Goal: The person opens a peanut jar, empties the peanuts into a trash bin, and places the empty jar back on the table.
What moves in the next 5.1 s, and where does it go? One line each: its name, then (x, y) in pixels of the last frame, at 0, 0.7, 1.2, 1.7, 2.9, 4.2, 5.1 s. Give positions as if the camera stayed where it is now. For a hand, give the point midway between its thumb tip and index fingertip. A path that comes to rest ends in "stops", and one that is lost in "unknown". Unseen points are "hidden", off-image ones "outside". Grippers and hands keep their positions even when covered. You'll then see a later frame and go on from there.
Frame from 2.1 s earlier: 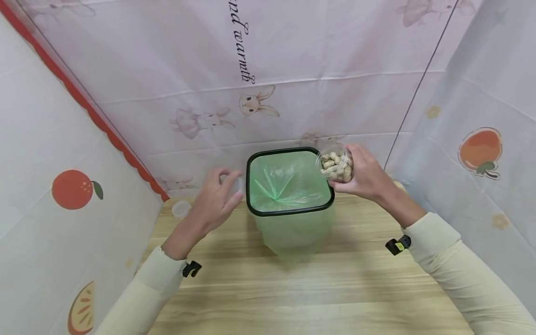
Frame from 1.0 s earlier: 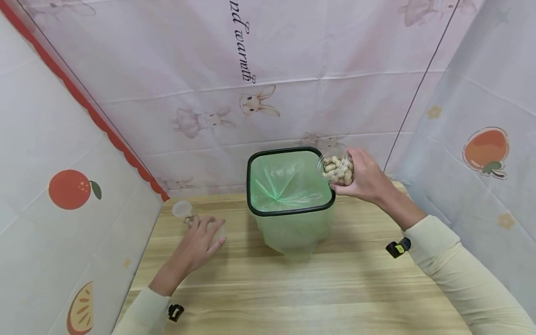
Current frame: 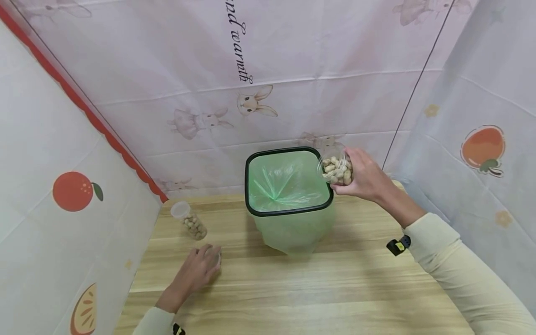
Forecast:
left hand: (216, 256) (217, 262) (219, 265) (218, 264) (220, 230) (235, 199) (239, 190)

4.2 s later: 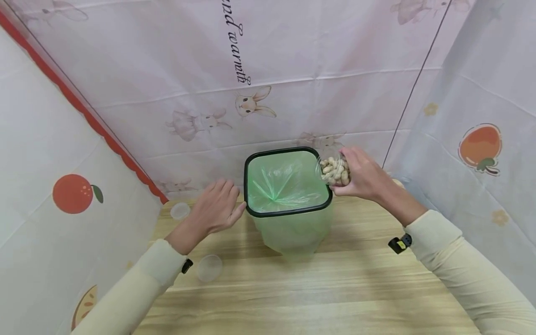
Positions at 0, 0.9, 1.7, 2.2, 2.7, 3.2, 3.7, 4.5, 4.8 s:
wide clear plastic jar: (333, 169) (332, 169) (329, 169) (327, 169) (326, 169) stops
right hand: (332, 170) (330, 169) (327, 168) (326, 168) (325, 166) stops

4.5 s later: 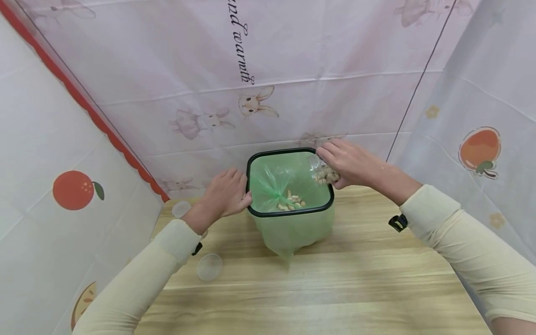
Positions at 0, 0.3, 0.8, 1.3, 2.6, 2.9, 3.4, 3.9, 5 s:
wide clear plastic jar: (324, 169) (324, 169) (323, 169) (323, 168) (320, 168) (320, 168) (321, 167) (321, 164) (316, 155)
left hand: (240, 191) (239, 191) (240, 190) (240, 190) (240, 190) (241, 190) (240, 190) (242, 187) (254, 176)
right hand: (323, 168) (324, 167) (323, 166) (323, 165) (321, 160) (321, 162) (321, 167) (321, 167) (316, 156)

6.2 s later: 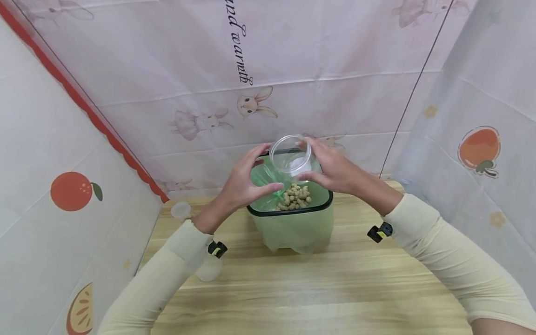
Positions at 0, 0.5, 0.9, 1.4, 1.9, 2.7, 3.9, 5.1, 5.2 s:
wide clear plastic jar: (292, 157) (285, 162) (281, 164) (279, 164) (275, 165) (251, 169) (215, 191) (185, 222) (184, 224)
left hand: (272, 165) (275, 167) (275, 170) (275, 168) (271, 168) (247, 170) (211, 190) (182, 222) (181, 226)
right hand: (294, 157) (288, 162) (283, 164) (282, 163) (282, 166) (304, 165) (327, 175) stops

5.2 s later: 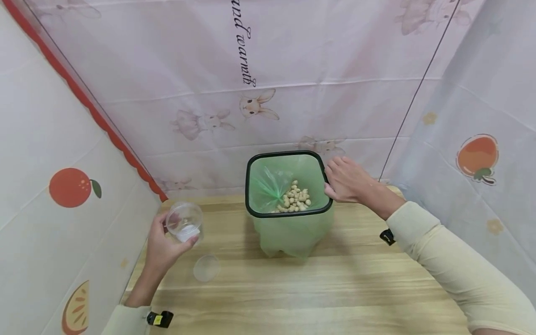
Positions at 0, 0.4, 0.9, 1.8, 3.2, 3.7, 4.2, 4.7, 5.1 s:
wide clear plastic jar: (184, 223) (180, 235) (174, 243) (173, 254) (175, 258) (181, 258) stops
left hand: (181, 226) (177, 234) (170, 243) (168, 255) (170, 257) (165, 244) (169, 227) (176, 216) (181, 214)

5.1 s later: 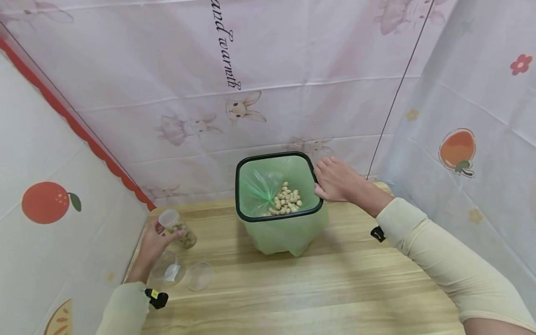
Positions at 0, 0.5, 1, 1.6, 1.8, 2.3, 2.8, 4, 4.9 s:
narrow lidded peanut jar: (178, 229) (178, 229) (179, 228) (181, 227) (181, 226) (181, 221) (186, 209) (199, 190) (214, 183)
left hand: (170, 222) (171, 223) (174, 220) (177, 218) (178, 218) (179, 211) (187, 201) (201, 188) (217, 184)

